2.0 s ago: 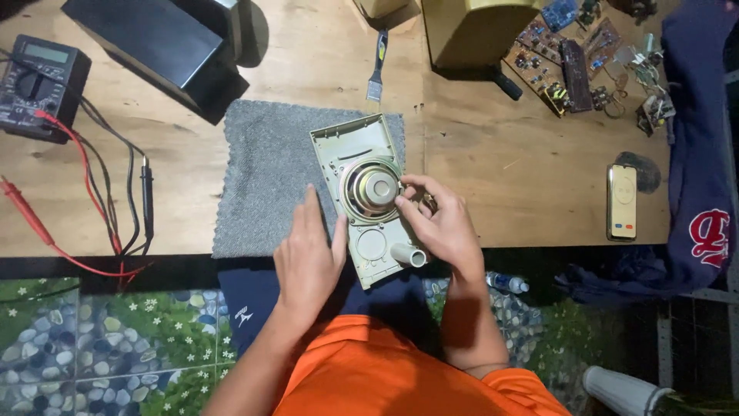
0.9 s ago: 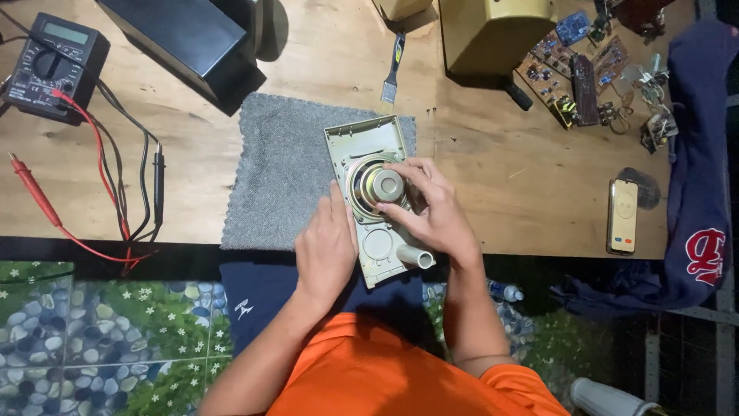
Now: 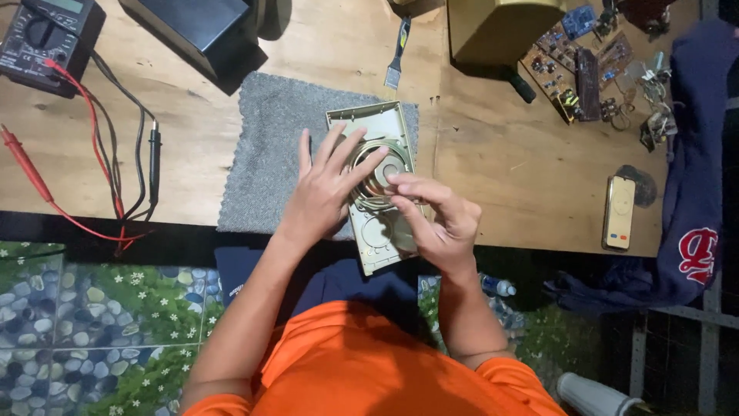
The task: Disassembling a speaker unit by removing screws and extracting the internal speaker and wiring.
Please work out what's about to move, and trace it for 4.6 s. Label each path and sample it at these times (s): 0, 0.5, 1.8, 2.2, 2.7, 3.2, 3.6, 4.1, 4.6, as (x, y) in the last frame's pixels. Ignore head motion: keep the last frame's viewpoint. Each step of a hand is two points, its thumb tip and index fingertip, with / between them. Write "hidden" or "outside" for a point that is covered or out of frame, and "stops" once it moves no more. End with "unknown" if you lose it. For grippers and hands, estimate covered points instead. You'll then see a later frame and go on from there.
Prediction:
left hand: (349, 172)/(388, 150) (365, 180)/(384, 151) (361, 179)/(386, 153) (365, 180)/(387, 153) (360, 178)/(387, 153) stops
right hand: (389, 198)/(398, 188) (380, 197)/(385, 191) (382, 195)/(394, 188) (375, 203)/(371, 192) (379, 209)/(382, 207) (369, 215)/(384, 211) (370, 218)/(381, 208) (373, 212)/(381, 204) (372, 212)/(380, 206)

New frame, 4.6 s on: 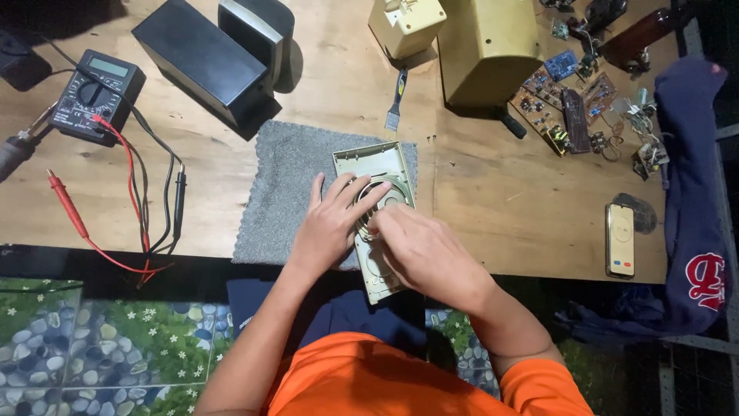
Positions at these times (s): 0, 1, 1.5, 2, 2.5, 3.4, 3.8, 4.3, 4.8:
round metal speaker driver: (383, 202) (383, 201) (383, 200) (377, 203) (376, 203) (384, 181) (370, 198) (371, 205) (376, 208)
right hand: (376, 241)/(383, 236) (374, 242)/(381, 232) (371, 242)/(381, 228) (368, 232)/(390, 220) (371, 225)/(390, 214) (370, 226)/(385, 220) (375, 220)/(386, 216) (381, 226)/(392, 220) (378, 227)/(391, 216)

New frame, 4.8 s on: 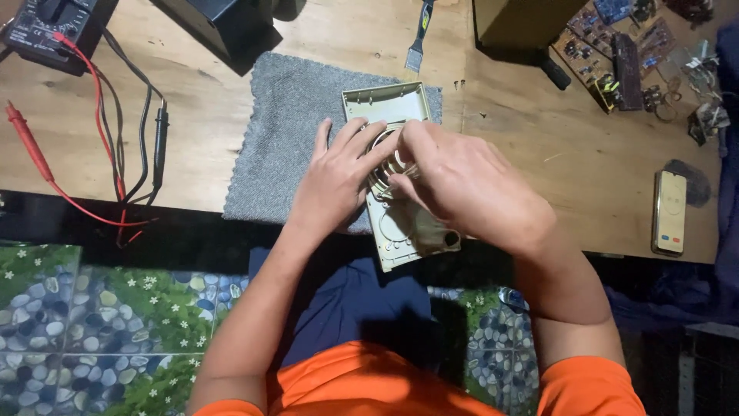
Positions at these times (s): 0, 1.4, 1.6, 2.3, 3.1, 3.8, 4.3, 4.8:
beige plastic speaker front panel: (394, 192) (391, 195) (395, 192) (393, 184) (393, 182) stops
left hand: (379, 171)/(398, 132) (372, 169)/(402, 129) (361, 171)/(403, 127) (360, 173)/(405, 127) (376, 168)/(406, 124) (366, 167)/(404, 126) (360, 170)/(404, 126) (370, 169)/(404, 125)

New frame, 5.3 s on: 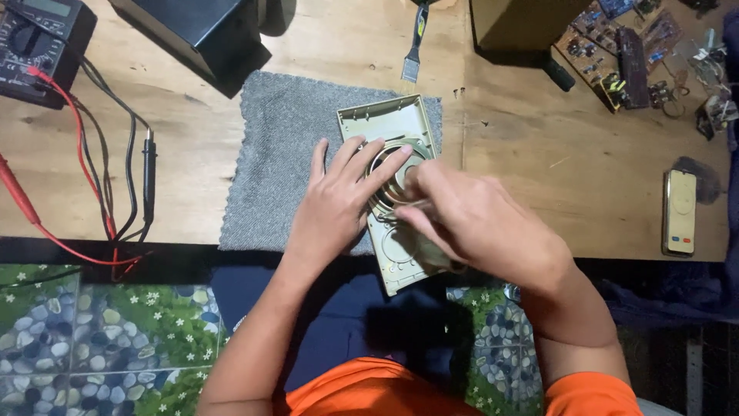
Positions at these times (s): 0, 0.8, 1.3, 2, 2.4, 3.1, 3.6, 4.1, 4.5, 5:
left hand: (369, 192)/(404, 148) (379, 182)/(409, 154) (380, 181)/(407, 155) (375, 181)/(406, 155) (378, 183)/(407, 157) (379, 186)/(406, 159) (381, 185)/(408, 157) (373, 191)/(407, 157) (374, 190)/(405, 157) (381, 190)/(409, 158)
right hand: (402, 213)/(419, 197) (405, 227)/(412, 215) (399, 215)/(416, 212) (393, 217)/(409, 206) (395, 220)/(409, 207) (399, 225)/(408, 216) (390, 233)/(403, 217) (395, 226)/(396, 199) (400, 222)/(406, 198) (404, 223)/(409, 200)

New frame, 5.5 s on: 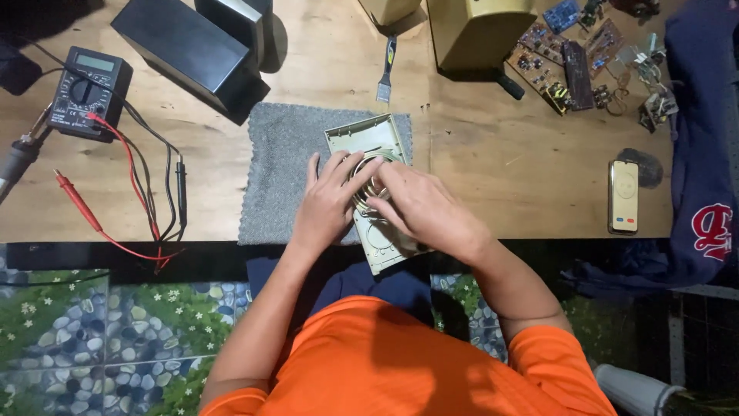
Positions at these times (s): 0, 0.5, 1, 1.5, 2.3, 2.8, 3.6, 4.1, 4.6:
round metal speaker driver: (372, 185) (373, 179) (379, 181) (380, 182) (477, 135) (485, 144) (500, 159) stops
left hand: (359, 185)/(381, 161) (358, 185)/(380, 161) (351, 182)/(370, 150) (347, 183)/(360, 145) (346, 184)/(354, 143) stops
right hand: (374, 206)/(382, 190) (375, 208)/(380, 199) (379, 200)/(377, 150) (380, 200)/(379, 164) (470, 135)/(494, 121) (477, 141)/(499, 136) (494, 154)/(516, 142) (493, 162)/(515, 146) (500, 166)/(520, 150)

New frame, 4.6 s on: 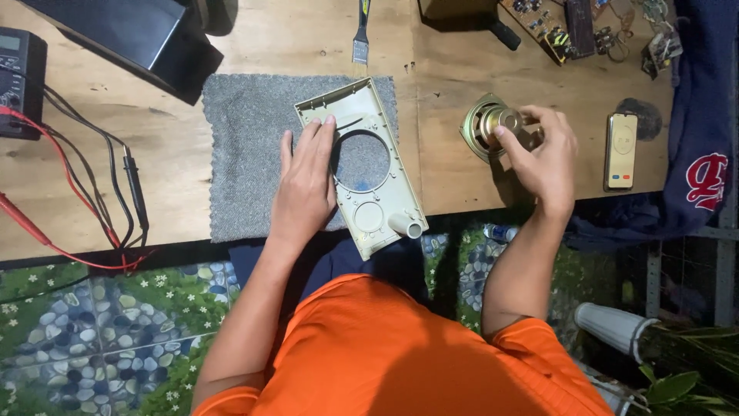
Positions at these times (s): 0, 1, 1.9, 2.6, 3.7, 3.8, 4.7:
round metal speaker driver: (494, 127) (495, 124) (495, 124) (495, 124) (495, 124) (495, 124) (478, 124)
beige plastic speaker front panel: (361, 169) (370, 161) (335, 146) (346, 147) (374, 129) (358, 139) (344, 143)
left hand: (324, 162)/(330, 119) (307, 145)/(282, 103) (271, 144)/(264, 111) (279, 145)/(280, 110) (286, 143)/(295, 109) (279, 141)/(286, 106) (294, 140)/(270, 104)
right hand: (497, 132)/(519, 113) (405, 231)/(397, 211) (390, 208)/(386, 190) (410, 198)/(411, 177) (443, 165)/(445, 142) (424, 182)/(433, 148) (481, 94)/(489, 81)

